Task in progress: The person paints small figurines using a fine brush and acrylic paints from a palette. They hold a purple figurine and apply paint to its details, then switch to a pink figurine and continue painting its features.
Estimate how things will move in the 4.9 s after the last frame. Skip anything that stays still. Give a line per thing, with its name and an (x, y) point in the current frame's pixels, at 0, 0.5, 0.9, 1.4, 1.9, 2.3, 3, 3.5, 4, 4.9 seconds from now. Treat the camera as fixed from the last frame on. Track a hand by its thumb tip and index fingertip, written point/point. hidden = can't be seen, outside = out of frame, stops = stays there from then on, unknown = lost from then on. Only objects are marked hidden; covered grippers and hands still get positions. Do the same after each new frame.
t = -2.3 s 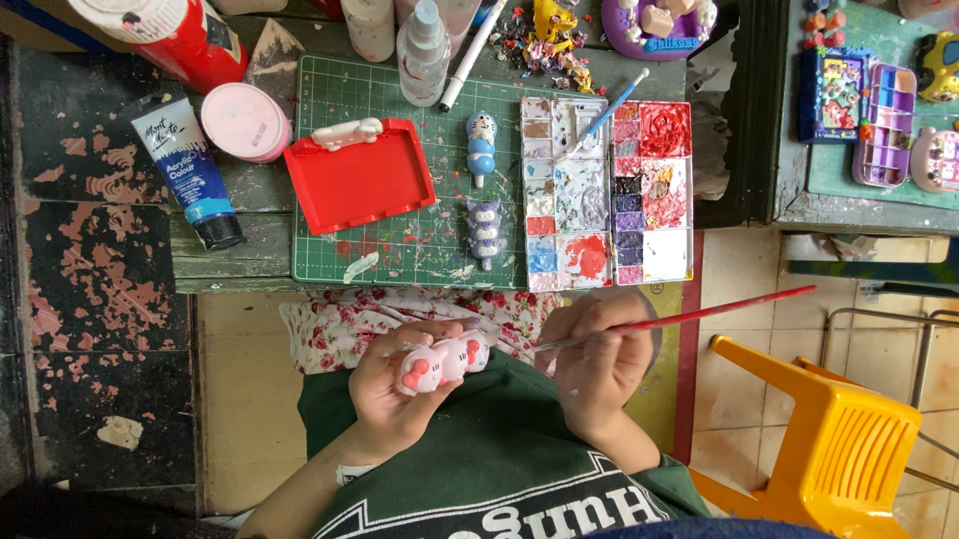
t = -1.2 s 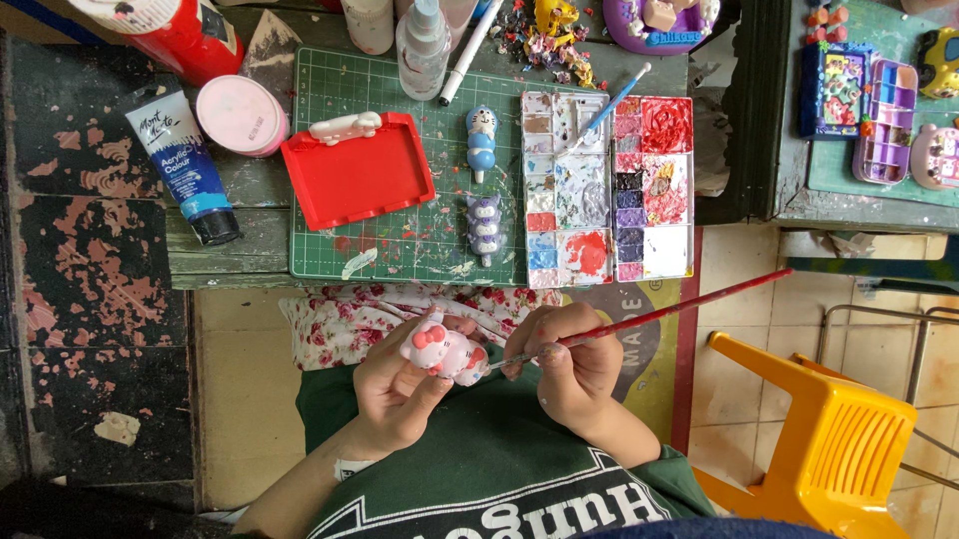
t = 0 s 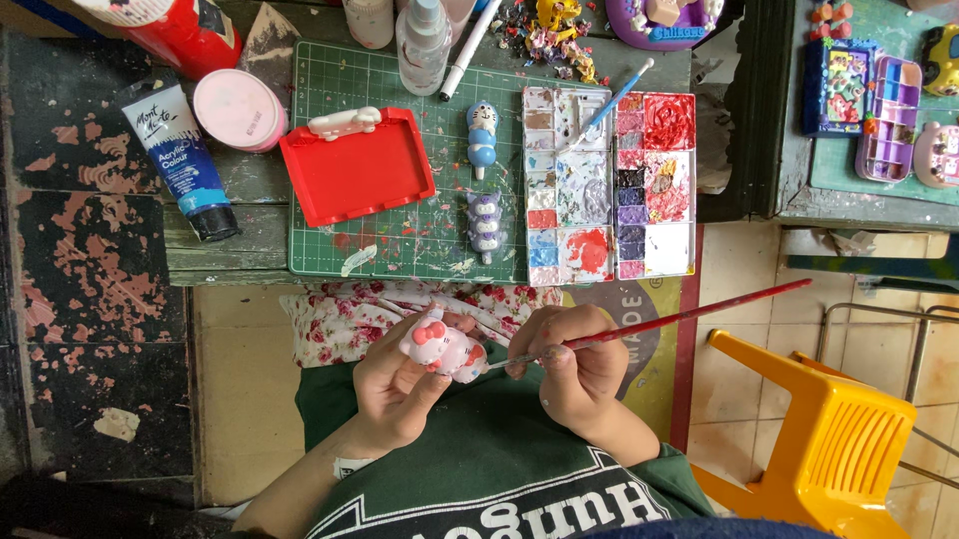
pink cat figurine with red bows: (444, 349) (443, 351) (443, 351) (442, 353) (442, 351) (443, 349) (442, 331) (423, 261) (419, 259) (444, 325)
red-handled fine paintbrush: (647, 325) (640, 324) (646, 323) (646, 313) (641, 299) (665, 299) (666, 322) (621, 284) (593, 261) (591, 347)
left hand: (443, 373)/(438, 316) (444, 373)/(440, 316) (443, 373)/(436, 314) (443, 375)/(434, 315) (440, 375)/(434, 318) (441, 370)/(437, 319) (440, 354)/(436, 304) (411, 286)/(419, 237) (400, 274)/(415, 234) (456, 339)/(421, 307)
right hand: (555, 352)/(549, 345) (548, 351)/(539, 344) (559, 344)/(550, 340) (560, 328)/(549, 330) (567, 315)/(556, 318) (585, 311)/(571, 311) (603, 304)/(609, 295) (556, 275)/(558, 270) (533, 265)/(532, 263) (533, 322)/(551, 319)

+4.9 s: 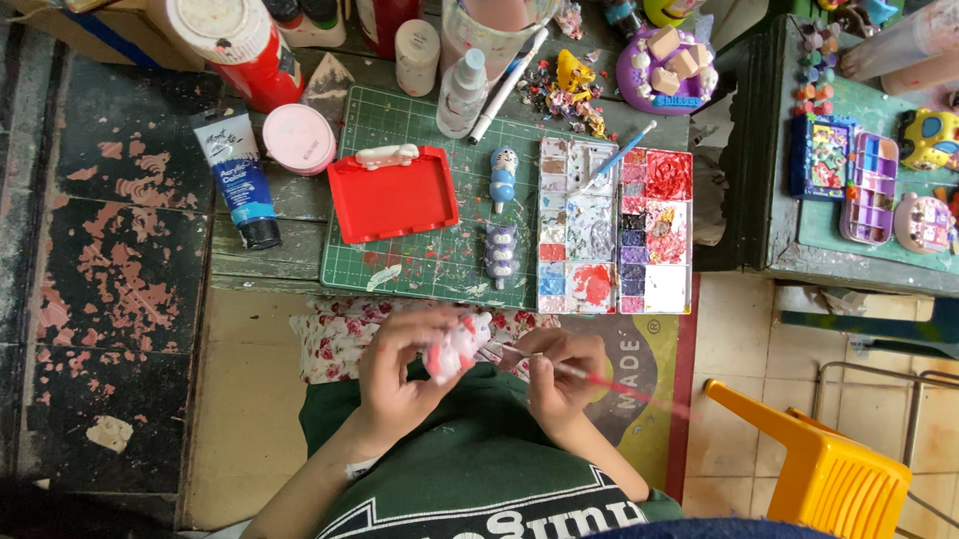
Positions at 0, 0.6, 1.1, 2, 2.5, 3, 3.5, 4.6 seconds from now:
pink cat figurine with red bows: (457, 347) (463, 373) (464, 373) (460, 371) (453, 362) (415, 315) (433, 331) (452, 339)
red-handled fine paintbrush: (590, 379) (581, 438) (577, 437) (583, 441) (605, 439) (657, 357) (623, 327) (591, 348)
left hand: (466, 362)/(437, 329) (477, 395)/(438, 376) (478, 396)/(439, 377) (481, 380)/(436, 373) (460, 378)/(427, 362) (401, 337)/(416, 290) (408, 343)/(444, 305) (431, 355)/(463, 313)
right hand: (538, 352)/(554, 350) (516, 379)/(539, 390) (509, 377)/(531, 391) (512, 376)/(534, 391) (539, 377)/(550, 381) (612, 307)/(620, 301) (568, 320)/(565, 326) (498, 339)/(506, 341)

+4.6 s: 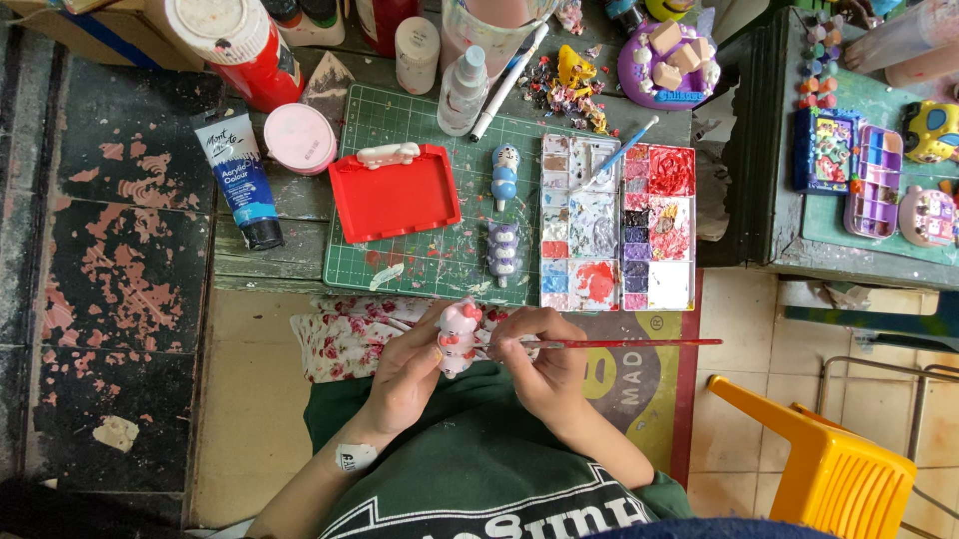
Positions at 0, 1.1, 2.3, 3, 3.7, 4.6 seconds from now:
right hand: (503, 336)/(511, 338) (515, 329)/(521, 331) (508, 342)/(519, 345) (509, 339)/(518, 342) (523, 329)/(530, 333) (513, 332)/(518, 334)

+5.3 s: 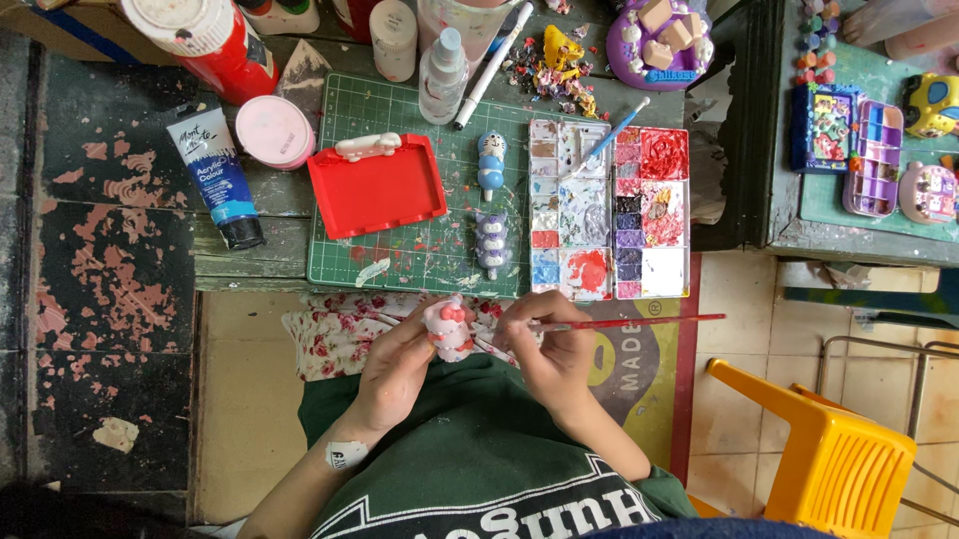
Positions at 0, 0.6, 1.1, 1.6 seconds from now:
pink cat figurine with red bows: (450, 328) (450, 323) (433, 298) (429, 298)
red-handled fine paintbrush: (599, 323) (637, 316) (572, 375) (524, 371)
left hand: (429, 338)/(456, 303) (428, 338)/(449, 294) (427, 322)/(420, 275) (423, 317)/(412, 272)
right hand: (508, 320)/(515, 322) (562, 291)/(566, 289) (543, 298)/(529, 281) (471, 316)/(488, 302)

